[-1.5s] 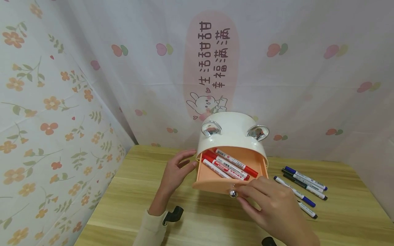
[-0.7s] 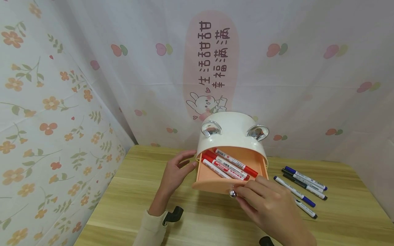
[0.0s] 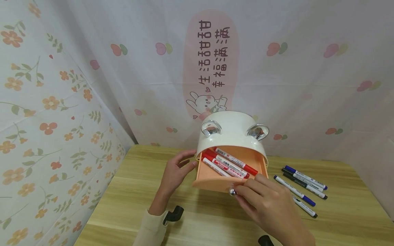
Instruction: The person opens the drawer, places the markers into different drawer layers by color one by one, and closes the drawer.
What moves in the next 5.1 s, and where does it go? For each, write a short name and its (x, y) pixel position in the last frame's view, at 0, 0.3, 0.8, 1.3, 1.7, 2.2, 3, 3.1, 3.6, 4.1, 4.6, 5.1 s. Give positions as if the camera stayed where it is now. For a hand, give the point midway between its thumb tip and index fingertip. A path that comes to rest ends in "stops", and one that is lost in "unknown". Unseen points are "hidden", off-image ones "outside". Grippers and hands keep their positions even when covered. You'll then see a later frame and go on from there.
peach-orange drawer with silver knob: (231, 175) (231, 174) (231, 172) (231, 169) (231, 168) (231, 167) (231, 165) (231, 164) (231, 162) (231, 161) (231, 158) (231, 157)
right hand: (236, 197) (236, 195) (236, 192) (237, 186) (237, 181) (237, 178) (237, 176) (236, 176) (237, 175) (236, 174) (236, 167) (235, 164)

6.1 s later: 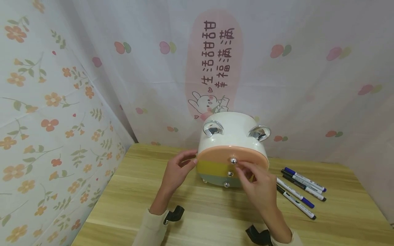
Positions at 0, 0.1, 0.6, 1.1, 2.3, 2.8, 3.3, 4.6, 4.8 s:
yellow drawer with silver knob: (229, 171) (229, 171) (229, 171) (229, 171) (231, 176) (231, 176) (232, 177) (233, 192) (233, 192)
right hand: (240, 168) (240, 170) (233, 178) (231, 178) (233, 186) (235, 183) (236, 187) (234, 221) (233, 220)

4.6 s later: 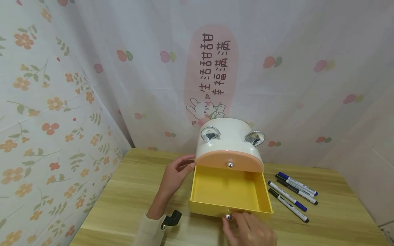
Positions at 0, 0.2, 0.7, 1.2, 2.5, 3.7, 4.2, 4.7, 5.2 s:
right hand: (231, 222) (230, 221) (250, 202) (269, 179) (300, 191) (300, 204) stops

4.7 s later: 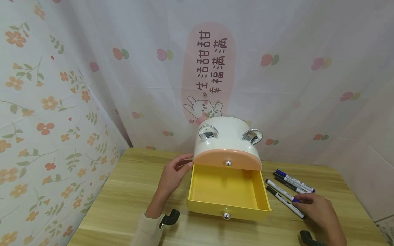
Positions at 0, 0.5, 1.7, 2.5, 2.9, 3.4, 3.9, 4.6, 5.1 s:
white marker with blue cap: (286, 193) (285, 194) (289, 188) (291, 181) (293, 179) (295, 178) (294, 181) (266, 182) (254, 186)
right hand: (297, 202) (296, 201) (300, 195) (303, 189) (305, 186) (310, 186) (309, 188) (279, 190) (263, 193)

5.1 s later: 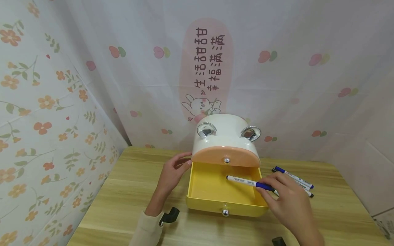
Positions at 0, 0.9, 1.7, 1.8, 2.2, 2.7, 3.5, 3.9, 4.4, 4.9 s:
right hand: (261, 190) (255, 192) (256, 191) (258, 190) (269, 183) (281, 177) (304, 176) (310, 179) (314, 182) (317, 184)

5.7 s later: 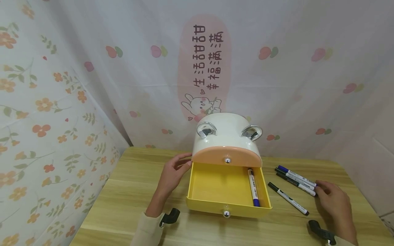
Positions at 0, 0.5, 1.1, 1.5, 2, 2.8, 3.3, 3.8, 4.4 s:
white marker with blue cap: (298, 176) (298, 176) (297, 177) (297, 175) (300, 175) (301, 174) (302, 174) (306, 174) (311, 163)
right hand: (322, 185) (321, 182) (319, 184) (318, 184) (319, 185) (320, 185) (321, 185) (326, 181) (331, 171)

